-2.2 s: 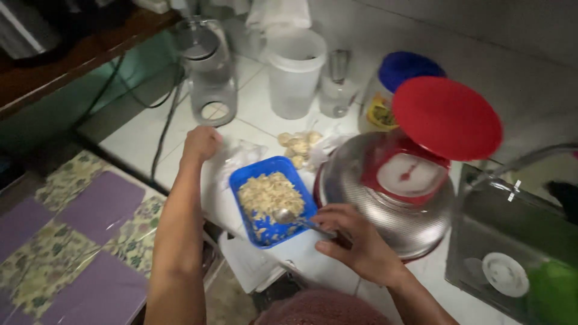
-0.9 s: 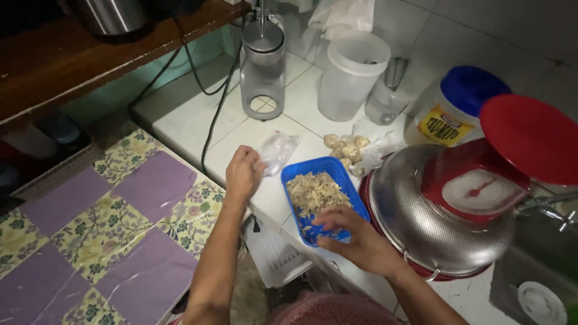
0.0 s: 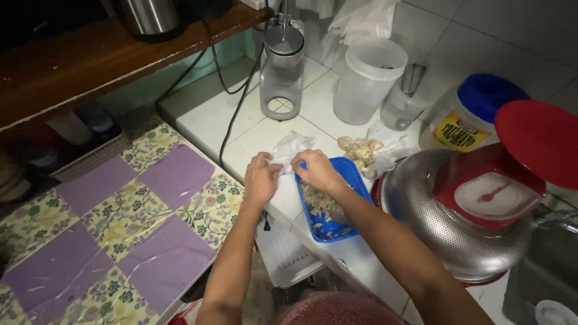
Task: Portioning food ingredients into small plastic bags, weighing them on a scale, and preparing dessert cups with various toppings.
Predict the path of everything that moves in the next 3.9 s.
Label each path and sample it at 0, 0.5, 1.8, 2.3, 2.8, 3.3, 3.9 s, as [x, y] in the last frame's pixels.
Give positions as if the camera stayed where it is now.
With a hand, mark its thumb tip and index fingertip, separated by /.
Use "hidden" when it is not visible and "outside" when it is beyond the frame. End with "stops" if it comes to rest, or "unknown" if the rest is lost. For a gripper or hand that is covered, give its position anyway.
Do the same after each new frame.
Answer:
small clear plastic bag: hidden [289, 154] [297, 143] [306, 137] [322, 138] [333, 133] [312, 138]
bundle of clear plastic bags: [291, 151] [294, 144] [288, 151] [285, 152] [300, 166] stops
left hand: [278, 172]/[281, 163] [277, 163]/[278, 159] [285, 162]/[278, 140] [279, 165]/[268, 142] [319, 128]/[314, 112] [323, 112]/[322, 113] [305, 140]/[298, 139]
right hand: [295, 168]/[293, 165] [290, 162]/[290, 161] [315, 131]/[313, 129] [339, 116]/[335, 113] [346, 127]/[343, 124] [347, 138]/[350, 135] [368, 131]/[363, 131]

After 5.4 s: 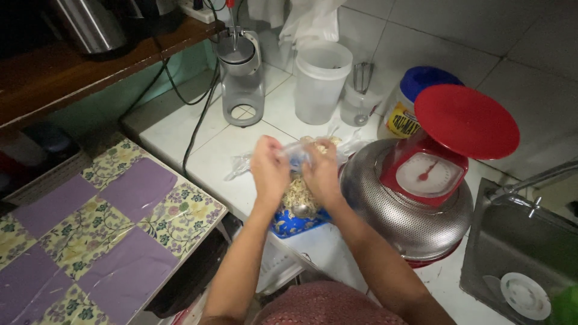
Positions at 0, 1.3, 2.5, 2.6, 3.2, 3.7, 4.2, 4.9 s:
metal spoon: [309, 212] [309, 212] [309, 212] [309, 212] [323, 195] [319, 207] [306, 227] [310, 228]
small clear plastic bag: [294, 153] [296, 162] [281, 165] [275, 166] [278, 185] [280, 195] [286, 196] [287, 196]
left hand: [279, 152]/[277, 148] [281, 171]/[284, 152] [265, 174]/[269, 158] [257, 173]/[261, 159] [261, 190]/[265, 178] [264, 200]/[269, 187] [269, 199]/[274, 188] [270, 199]/[274, 189]
right hand: [306, 165]/[306, 146] [303, 166]/[310, 152] [320, 183]/[316, 172] [330, 207]/[331, 199] [342, 221]/[343, 205] [339, 215]/[343, 217] [331, 224]/[329, 224] [326, 231]/[329, 232]

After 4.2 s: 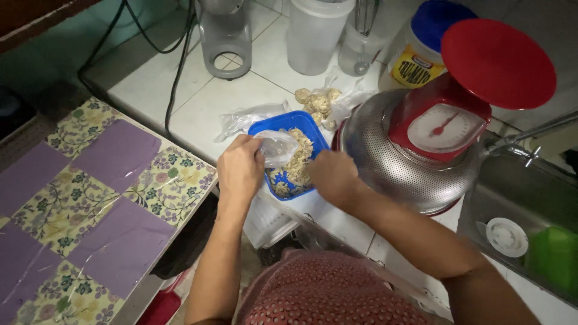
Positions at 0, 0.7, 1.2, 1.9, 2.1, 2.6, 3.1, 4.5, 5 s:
metal spoon: [302, 179] [309, 180] [308, 172] [309, 181] [310, 180] [306, 176] [314, 173] hidden [408, 130]
small clear plastic bag: [275, 148] [277, 148] [271, 149] [274, 164] [275, 163] [274, 161] [260, 134] [279, 150] [288, 139]
left hand: [258, 152]/[262, 140] [259, 152]/[262, 141] [253, 151]/[258, 141] [257, 170]/[263, 157] [258, 168]/[263, 156] [257, 168]/[261, 155] [245, 140]/[242, 130] [279, 152]/[279, 135] [277, 143]/[280, 119]
right hand: [323, 175]/[321, 175] [319, 182]/[321, 183] [322, 174]/[321, 174] [320, 180]/[308, 179] [322, 179]/[311, 181] [314, 169]/[310, 172] [314, 166]/[310, 167] [295, 141]/[297, 142] [343, 132]/[337, 123]

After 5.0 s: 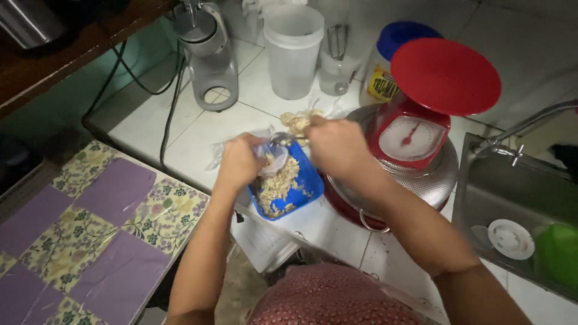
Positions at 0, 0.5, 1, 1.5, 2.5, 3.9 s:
metal spoon: [294, 138] [302, 185] [301, 185] [300, 185] [297, 184] [288, 198]
small clear plastic bag: [273, 158] [294, 102] [450, 38] [445, 52] stops
left hand: [263, 163]/[264, 141] [291, 100]/[295, 70] [439, 28]/outside [392, 69]/[400, 20] [253, 189]/[245, 169] [248, 207]/[248, 185]
right hand: [319, 146]/[313, 139] [324, 196]/[320, 190] [318, 203]/[314, 197] [318, 200]/[312, 191] [322, 189]/[321, 186] [300, 193]/[302, 193]

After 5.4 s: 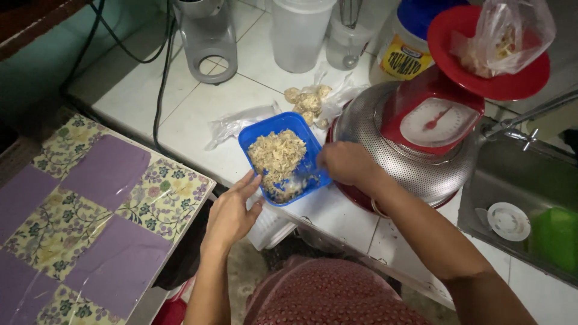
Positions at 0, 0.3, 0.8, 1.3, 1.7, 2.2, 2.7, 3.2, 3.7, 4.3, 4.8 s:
metal spoon: [309, 176] [301, 186] [300, 188] [299, 190] [299, 184] [362, 161] outside [560, 5] outside [332, 171] [310, 169]
small clear plastic bag: [506, 40] [506, 40] [506, 40] [506, 40] [506, 40] [506, 40] [501, 33] [505, 22] [514, 19] [541, 24] [541, 24]
left hand: [259, 205]/[259, 177] [261, 206]/[261, 177] [262, 205]/[264, 185] [269, 207]/[272, 200] [269, 205]/[273, 190] [285, 123]/[294, 106] [501, 21]/outside [513, 2]/outside outside outside [389, 75]/[366, 20]
right hand: [326, 163]/[325, 164] [313, 179]/[311, 179] [315, 183]/[314, 182] [317, 186]/[315, 184] [318, 183]/[315, 179] [392, 173]/[387, 163] outside outside outside [350, 189]/[347, 181] [328, 185]/[326, 178]

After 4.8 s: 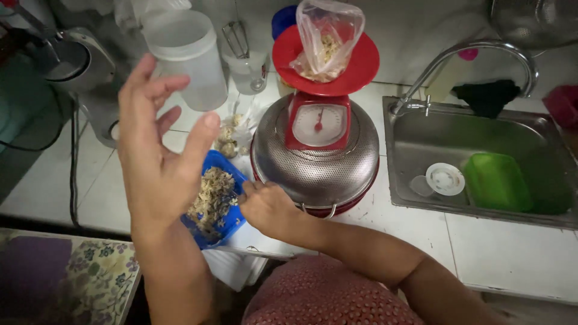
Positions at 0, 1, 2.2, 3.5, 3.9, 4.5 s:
metal spoon: [235, 201] [233, 223] [249, 193] hidden hidden [226, 196]
small clear plastic bag: [327, 42] [327, 42] [327, 42] [325, 45] [320, 33] [308, 31]
left hand: [213, 119]/[177, 80] [162, 171]/[110, 148] [188, 150]/[145, 118] outside outside [185, 96]/[157, 54]
right hand: [256, 210]/[253, 204] [253, 210]/[246, 212] [273, 189]/[273, 187] [340, 15]/outside unknown

